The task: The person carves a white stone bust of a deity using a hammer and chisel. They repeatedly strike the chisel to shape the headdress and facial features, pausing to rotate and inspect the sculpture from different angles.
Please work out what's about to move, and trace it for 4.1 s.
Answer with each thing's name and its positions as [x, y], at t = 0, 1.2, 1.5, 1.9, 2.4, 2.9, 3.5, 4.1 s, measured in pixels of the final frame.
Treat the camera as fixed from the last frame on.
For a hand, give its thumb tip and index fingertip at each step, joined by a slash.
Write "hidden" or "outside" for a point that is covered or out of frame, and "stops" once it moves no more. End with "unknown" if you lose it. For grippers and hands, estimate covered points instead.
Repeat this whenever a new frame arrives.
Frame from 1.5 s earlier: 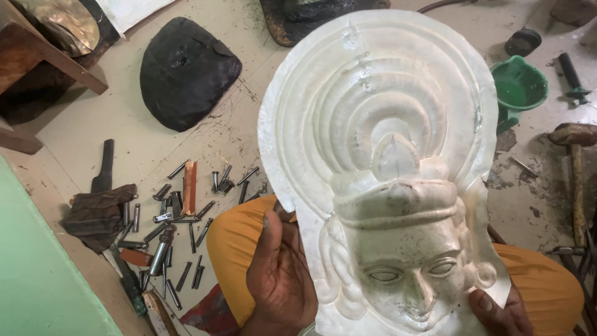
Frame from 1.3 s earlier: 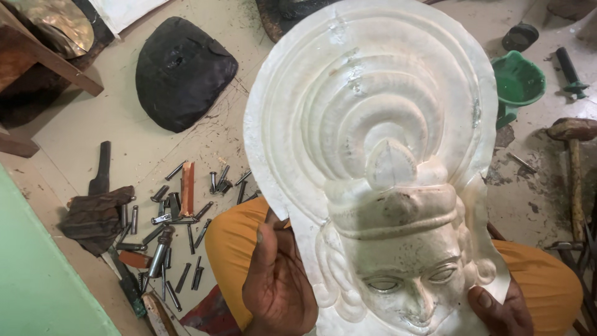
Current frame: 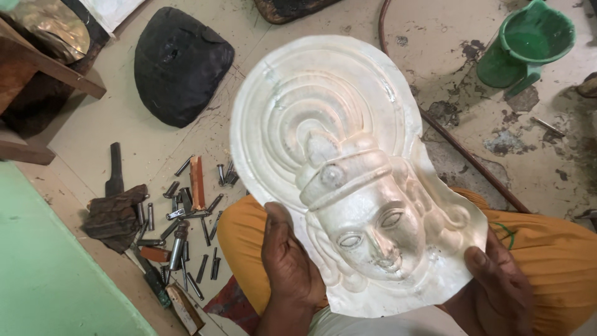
white embossed deity face sculpture: [347, 182] [383, 147] [401, 101] [300, 112] [269, 115] [302, 134] [299, 138] [304, 145]
left hand: [274, 210]/[291, 184] [307, 170]/[327, 155] [251, 149]/[267, 147] [280, 118]/[267, 114] [257, 134]/[248, 122] [285, 152]/[279, 142] [286, 151]/[253, 149] [294, 158]/[267, 160]
right hand: [475, 254]/[447, 209] [459, 182]/[444, 171] [410, 117]/[417, 106] [297, 173]/[286, 152] [361, 242]/[355, 239] [357, 233]/[350, 222] [333, 172]/[331, 151] [338, 163]/[335, 158]

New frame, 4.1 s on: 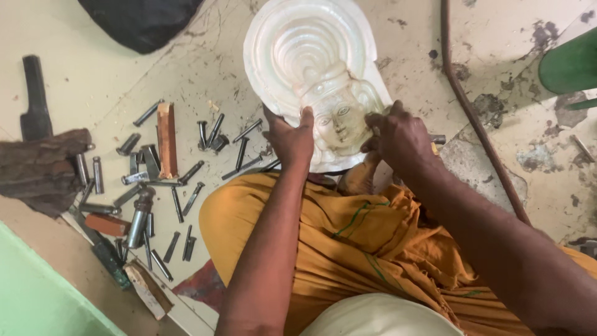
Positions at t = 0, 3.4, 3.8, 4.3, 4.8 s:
wooden-handled hammer: [437, 142] [437, 142] [437, 142] [445, 201] [455, 217]
left hand: [312, 108]/[270, 99] [170, 186]/[164, 172] [158, 149]/[137, 134] [172, 137]/[161, 111] [169, 132]/[168, 114]
right hand: [369, 131]/[366, 122] [482, 204]/[475, 210] [475, 199]/[470, 207] [468, 197]/[470, 189] [457, 213]/[469, 195]

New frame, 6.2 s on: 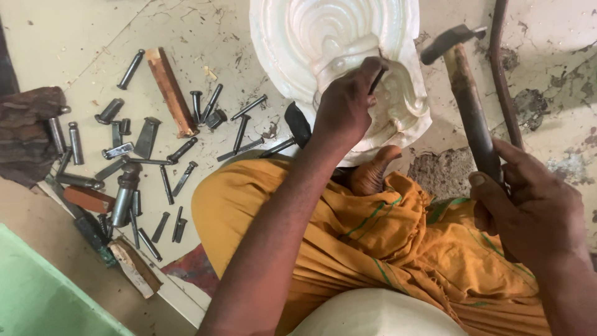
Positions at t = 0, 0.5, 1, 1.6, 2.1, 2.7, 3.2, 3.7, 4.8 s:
wooden-handled hammer: [474, 126] [457, 113] [445, 106] [483, 99] [454, 116] [481, 116] [457, 120] [447, 122] [509, 126]
thin steel chisel: [376, 81] [364, 78] [365, 81] [364, 84] [366, 86] [372, 85] [370, 86] [370, 90] [369, 73]
left hand: [370, 91]/[379, 57] [367, 88]/[367, 91] [365, 91]/[369, 96] [369, 94]/[370, 97] [370, 90]/[377, 91] [375, 93]/[374, 92] [375, 91]/[375, 92] [375, 89]/[373, 91] [375, 87]/[368, 83]
right hand: [479, 181]/[492, 149] [469, 172]/[479, 137] [460, 165]/[467, 122] [483, 144]/[487, 106] [454, 162]/[455, 131] [477, 176]/[485, 152] [465, 177]/[471, 152] [460, 188]/[459, 152] [489, 164]/[507, 120]

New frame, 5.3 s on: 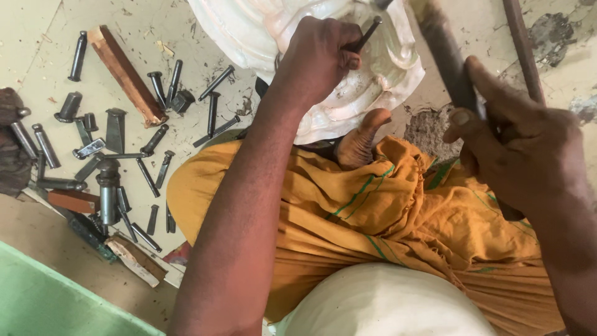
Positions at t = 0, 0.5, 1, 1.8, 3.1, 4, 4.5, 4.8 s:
wooden-handled hammer: [455, 79] [503, 54] [453, 79] [492, 84] [506, 54] [410, 95] [340, 79] [314, 65]
thin steel chisel: [365, 37] [360, 36] [360, 34] [362, 36] [353, 35] [299, 72] [306, 77] [308, 76]
left hand: [369, 58]/[349, 54] [359, 52]/[348, 50] [359, 53]/[351, 45] [361, 51]/[351, 42] [355, 47]/[342, 44] [310, 68]/[307, 72] [320, 75]/[324, 80] [322, 74]/[327, 76]
right hand: [459, 113]/[466, 71] [491, 92]/[493, 45] [464, 109]/[464, 74] [477, 105]/[478, 87] [466, 84]/[471, 56] [428, 138]/[426, 83] [387, 124]/[352, 75] [379, 105]/[326, 65]

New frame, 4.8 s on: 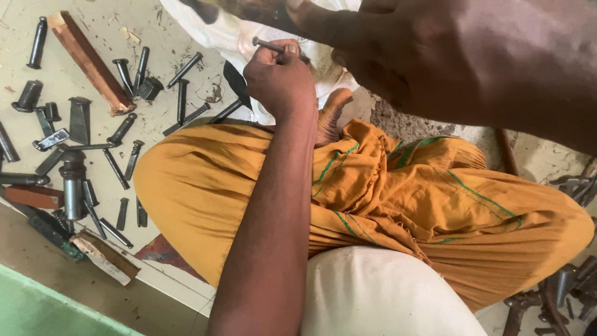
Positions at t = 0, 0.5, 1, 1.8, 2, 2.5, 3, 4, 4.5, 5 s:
wooden-handled hammer: [280, 14] [300, 40] [317, 34] [304, 31] [335, 16] [333, 15] [297, 19] [320, 28] [386, 49] [393, 81]
thin steel chisel: [278, 49] [286, 57] [290, 49] [289, 42] [292, 35] [286, 44] [284, 49] [281, 52] [275, 47] [280, 46]
left hand: [291, 46]/[297, 48] [292, 56]/[295, 62] [295, 47]/[302, 52] [297, 43]/[302, 45] [294, 44]/[300, 50] [294, 47]/[303, 43] [292, 46]/[298, 47] [291, 48]/[295, 46] [288, 44]/[288, 36] [288, 53]/[276, 14]
right hand: [346, 54]/[292, 13] [361, 65]/[317, 35] [376, 63]/[347, 36] [397, 66]/[357, 32] [388, 61]/[359, 38] [383, 59]/[363, 40] [370, 41]/[360, 26] [378, 68]/[345, 34] [418, 110]/[422, 62] [407, 141]/[421, 94]

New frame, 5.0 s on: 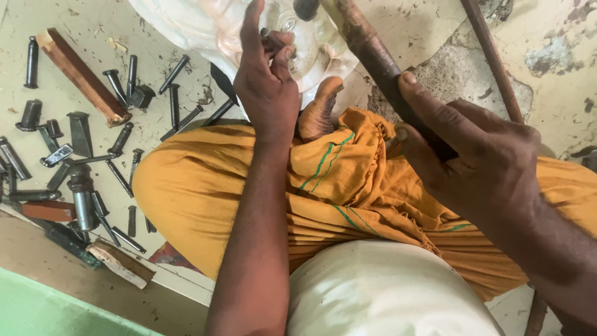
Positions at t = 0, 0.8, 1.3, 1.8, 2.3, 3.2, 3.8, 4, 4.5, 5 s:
wooden-handled hammer: [382, 70] [348, 82] [365, 67] [355, 85] [359, 85] [374, 74] [370, 85] [350, 78] [346, 78] [341, 77]
thin steel chisel: [273, 40] [281, 48] [285, 46] [285, 47] [287, 43] [287, 35] [285, 40] [281, 42] [282, 48] [279, 47]
left hand: [283, 46]/[266, 8] [288, 54]/[257, 8] [289, 51]/[265, 15] [289, 52]/[266, 16] [290, 48]/[267, 14] [289, 49]/[265, 20] [289, 49]/[259, 19] [287, 45]/[254, 17] [290, 46]/[262, 15] [292, 41]/[261, 9]
right hand: [402, 132]/[410, 82] [377, 135]/[366, 101] [388, 118]/[391, 98] [383, 131]/[382, 116] [385, 127]/[385, 109] [393, 125]/[395, 106] [400, 129]/[393, 117] [379, 129]/[375, 104] [378, 131]/[369, 104] [381, 131]/[369, 104]

